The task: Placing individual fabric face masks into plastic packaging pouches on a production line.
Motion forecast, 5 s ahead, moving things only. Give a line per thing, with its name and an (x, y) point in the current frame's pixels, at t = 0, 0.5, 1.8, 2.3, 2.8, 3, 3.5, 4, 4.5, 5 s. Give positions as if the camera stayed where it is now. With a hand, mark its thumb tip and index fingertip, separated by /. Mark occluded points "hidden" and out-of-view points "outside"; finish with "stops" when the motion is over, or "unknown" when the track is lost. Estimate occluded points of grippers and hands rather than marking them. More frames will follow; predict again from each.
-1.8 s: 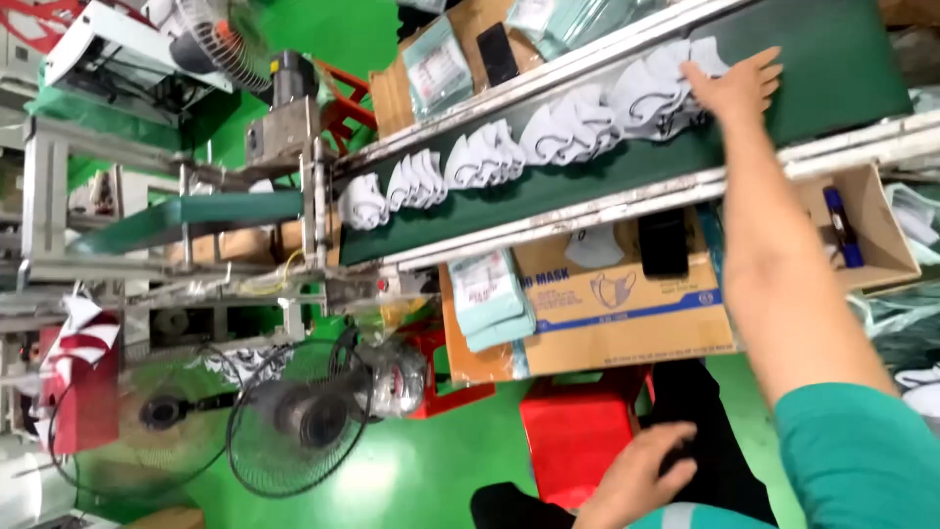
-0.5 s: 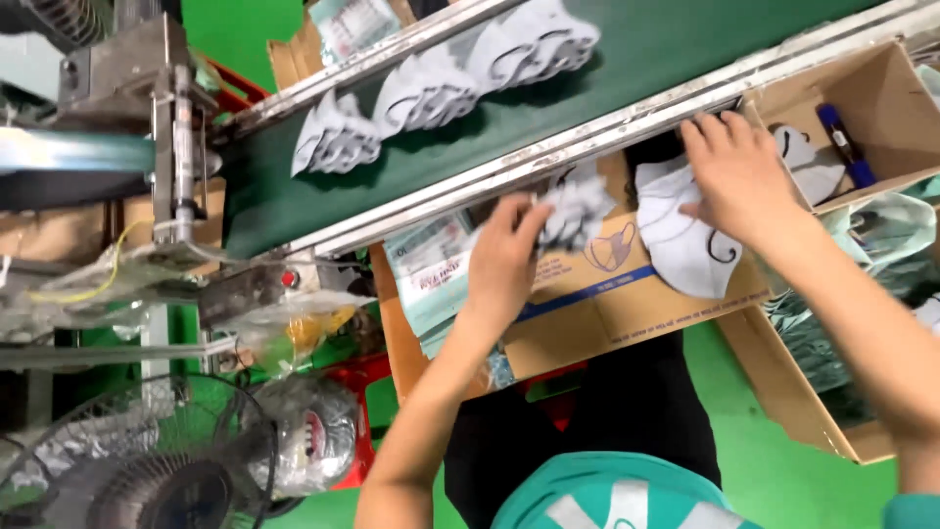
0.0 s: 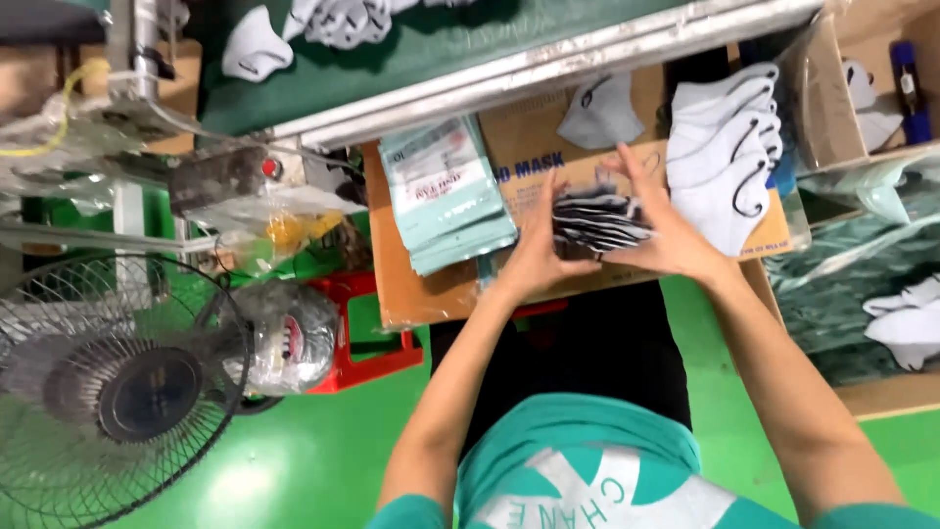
stack of white masks: (599, 222) (603, 221) (557, 205) (567, 212) (524, 199) (524, 183) (539, 142) (542, 245) (570, 298) (605, 287)
mint green plastic pouch: (441, 184) (441, 184) (480, 170) (510, 183) (455, 160) (500, 160) (533, 144) (536, 247) (567, 287) (603, 275)
left hand: (596, 259)/(544, 165) (592, 253)/(563, 190) (503, 211)/(505, 199) (538, 235)/(536, 229) (506, 212)/(485, 198) (536, 232)/(529, 218) (554, 246)/(557, 236) (529, 265)/(536, 239) (507, 247)/(508, 237) (549, 244)/(551, 238)
right hand: (605, 257)/(621, 144) (607, 262)/(646, 147) (575, 186)/(568, 180) (570, 215)/(581, 194) (570, 214)/(554, 207) (567, 220)/(559, 207) (565, 216)/(567, 206) (591, 248)/(585, 240) (633, 225)/(632, 211) (646, 221)/(646, 223)

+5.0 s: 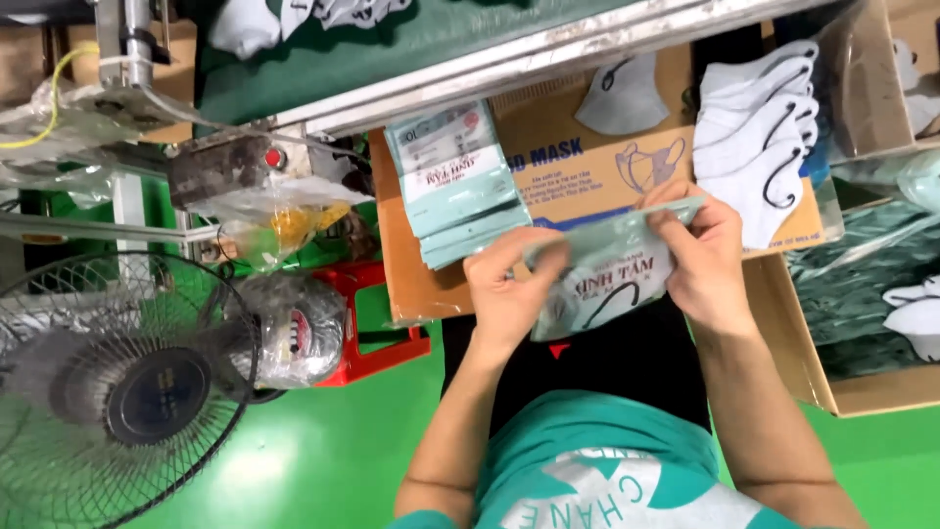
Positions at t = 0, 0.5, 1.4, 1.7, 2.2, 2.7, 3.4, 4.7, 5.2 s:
stack of white masks: (609, 282) (681, 200) hidden hidden hidden hidden hidden hidden hidden
stack of white masks: hidden hidden (629, 45) (606, 173) (626, 180) (626, 199) (555, 211) (575, 155) (555, 264)
mint green plastic pouch: (609, 272) (685, 191) outside outside hidden hidden hidden hidden hidden
mint green plastic pouch: (452, 169) (452, 169) (452, 169) (452, 169) (452, 169) (452, 169) (468, 164) (551, 161) (569, 276)
left hand: (552, 243)/(554, 236) (657, 179)/(647, 158) (635, 73)/(653, 19) (593, 195)/(608, 133) (629, 227)/(582, 145) (614, 234)/(583, 155) (496, 201)/(495, 194) (594, 262)/(600, 254) (540, 263)/(541, 246)
right hand: (651, 213)/(652, 215) (688, 178)/(693, 169) unknown

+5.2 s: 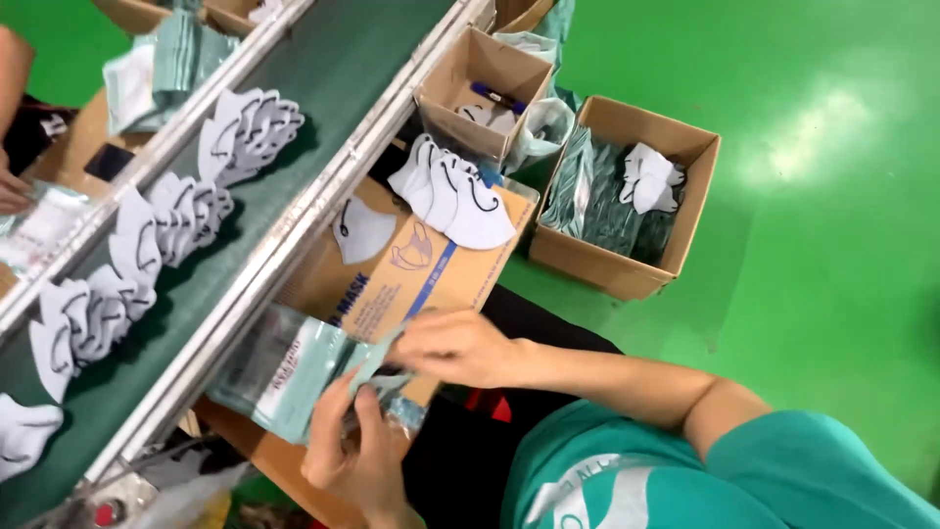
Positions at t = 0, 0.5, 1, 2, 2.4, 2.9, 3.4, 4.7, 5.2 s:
stack of white masks: (374, 375) (411, 373) (412, 264) hidden hidden hidden hidden hidden hidden
stack of white masks: (250, 132) (250, 132) (250, 132) (371, 224) (380, 249) (390, 246) (321, 329) (279, 298) (320, 306)
mint green plastic pouch: (374, 367) (360, 384) (378, 228) hidden hidden hidden hidden hidden hidden
mint green plastic pouch: (279, 367) (279, 367) (279, 367) (279, 367) (279, 367) (279, 367) (256, 327) (312, 295) (348, 300)
left hand: (367, 386)/(356, 374) (348, 410)/(347, 406) (384, 260)/(370, 253) (411, 275)/(320, 237) (423, 278)/(339, 248) (355, 325)/(330, 307) (292, 334)/(287, 332) (380, 331)/(373, 323) (264, 325)/(255, 321)
right hand: (404, 363)/(393, 346) (418, 302)/(408, 294) (413, 241)/(404, 231) (404, 256)/(362, 191) (411, 288)/(371, 204) (413, 235)/(403, 230) (338, 297)/(334, 290) (339, 293)/(322, 283) (337, 242)/(328, 234)

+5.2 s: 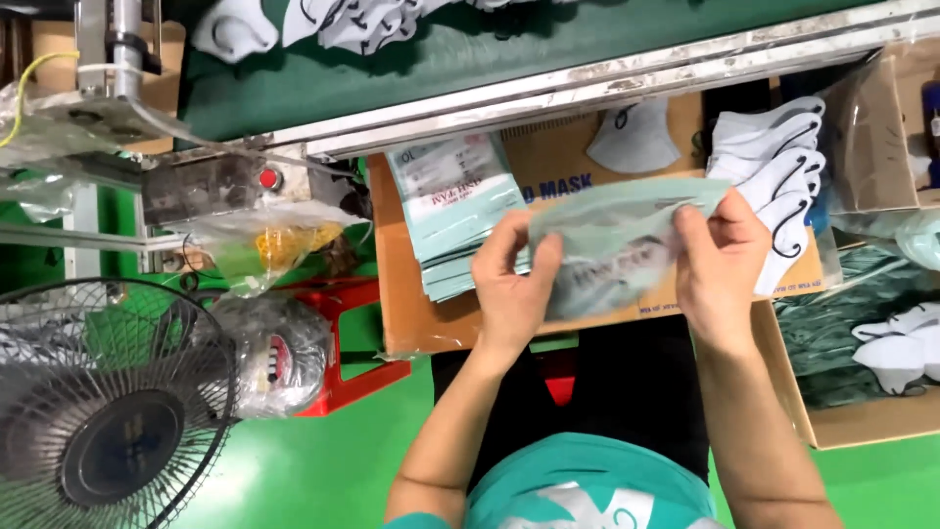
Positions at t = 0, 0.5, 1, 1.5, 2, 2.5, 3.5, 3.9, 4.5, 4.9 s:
stack of white masks: (609, 267) (618, 271) (893, 26) outside hidden hidden hidden hidden hidden hidden
stack of white masks: hidden hidden outside (692, 188) (643, 255) (650, 257) (589, 236) (573, 214) (587, 233) (610, 267)
mint green plastic pouch: (617, 250) (623, 257) (867, 26) outside outside outside outside outside hidden hidden
mint green plastic pouch: (455, 194) (455, 194) (455, 194) (455, 194) (455, 194) (455, 194) (538, 195) (528, 169) (587, 232) (618, 253)
left hand: (548, 234)/(545, 222) (576, 245)/(574, 235) (563, 73)/outside (647, 190)/(688, 156) (637, 295)/(599, 205) (618, 283)/(599, 228) (571, 264)/(567, 248) (557, 235)/(535, 209) (588, 281)/(588, 245) (556, 249)/(553, 234)
right hand: (683, 208)/(685, 192) (664, 230)/(671, 235) (853, 95)/(886, 74) (680, 199)/(713, 112) (623, 282)/(700, 185) (683, 256)/(686, 222) (608, 228)/(618, 212) (606, 218)/(610, 197) (629, 257)/(635, 222) (683, 220)/(682, 207)

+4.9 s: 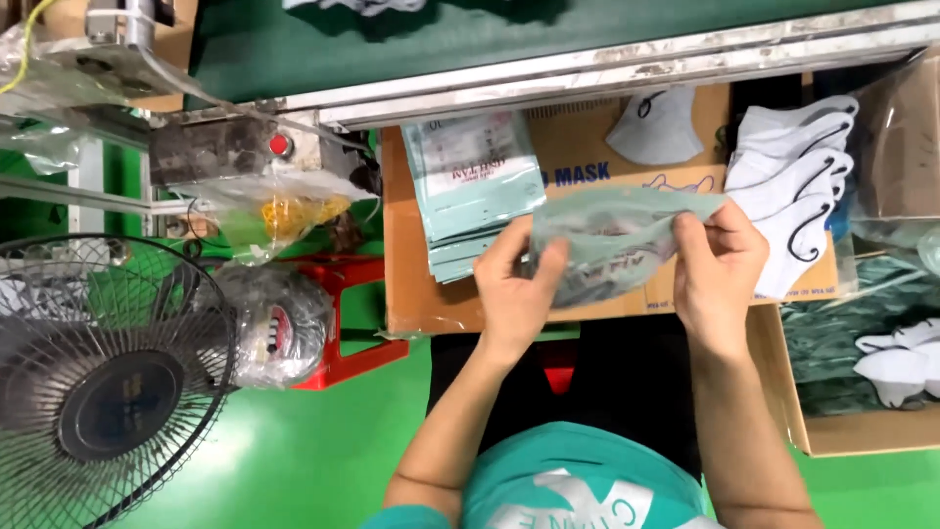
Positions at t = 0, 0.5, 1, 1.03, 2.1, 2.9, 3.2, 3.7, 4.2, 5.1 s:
stack of white masks: (609, 262) (611, 280) (820, 54) (855, 5) hidden hidden hidden hidden hidden hidden
stack of white masks: hidden hidden (522, 11) (524, 15) (627, 240) (639, 224) (634, 202) (558, 247) (569, 220) (600, 156)
mint green plastic pouch: (620, 245) (617, 257) (809, 37) (848, 8) hidden hidden hidden hidden hidden hidden
mint green plastic pouch: (473, 173) (473, 173) (473, 173) (473, 173) (473, 173) (473, 173) (473, 173) (499, 186) (545, 167) (601, 153)
left hand: (556, 240)/(554, 225) (581, 245)/(577, 239) (550, 99)/(545, 8) (542, 86)/(541, 0) (628, 283)/(592, 192) (614, 266)/(596, 201) (499, 212)/(499, 200) (527, 222)/(525, 215) (549, 239)/(541, 217) (620, 281)/(616, 267)
right hand: (686, 216)/(686, 204) (650, 231)/(653, 221) (783, 107)/(813, 86) (775, 103)/(810, 67) (616, 277)/(674, 180) (671, 243)/(672, 207) (661, 195)/(660, 185) (577, 233)/(580, 221) (601, 225)/(613, 203) (629, 224)/(627, 222)

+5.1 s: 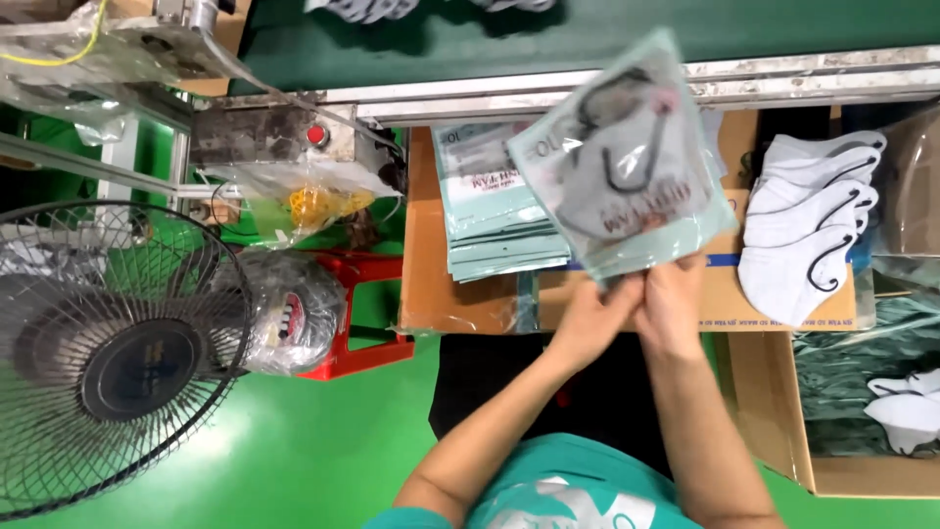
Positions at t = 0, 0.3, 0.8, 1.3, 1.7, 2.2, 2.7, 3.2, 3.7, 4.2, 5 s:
stack of white masks: (624, 162) (623, 251) (624, 287) (616, 274) outside outside hidden hidden hidden hidden hidden
stack of white masks: hidden hidden hidden hidden outside (699, 233) (648, 260) (669, 246) (570, 217) (606, 239) (581, 204)
mint green plastic pouch: (623, 159) (631, 246) (638, 265) (630, 255) (876, 33) stops
mint green plastic pouch: (482, 179) (482, 179) (482, 179) (482, 179) (482, 179) (482, 179) (482, 179) (482, 179) (501, 166) (577, 193) (574, 217)
left hand: (636, 290)/(633, 276) (608, 262)/(614, 216) (563, 248)/(564, 239) (594, 263)/(594, 248) (570, 52)/outside (675, 247)/(692, 197) (645, 298)/(621, 199) (638, 280)/(621, 219) (530, 207)/(534, 200) (591, 273)/(593, 260) (643, 320)/(646, 306)
right hand: (648, 233)/(646, 230) (650, 259)/(667, 243) (706, 223)/(704, 226) (638, 252)/(641, 245) (793, 118)/(841, 71) (688, 244)/(708, 177) (629, 281)/(690, 198) (688, 252)/(690, 231) (600, 205)/(600, 193) (629, 239)/(641, 225) (654, 252)/(652, 234)

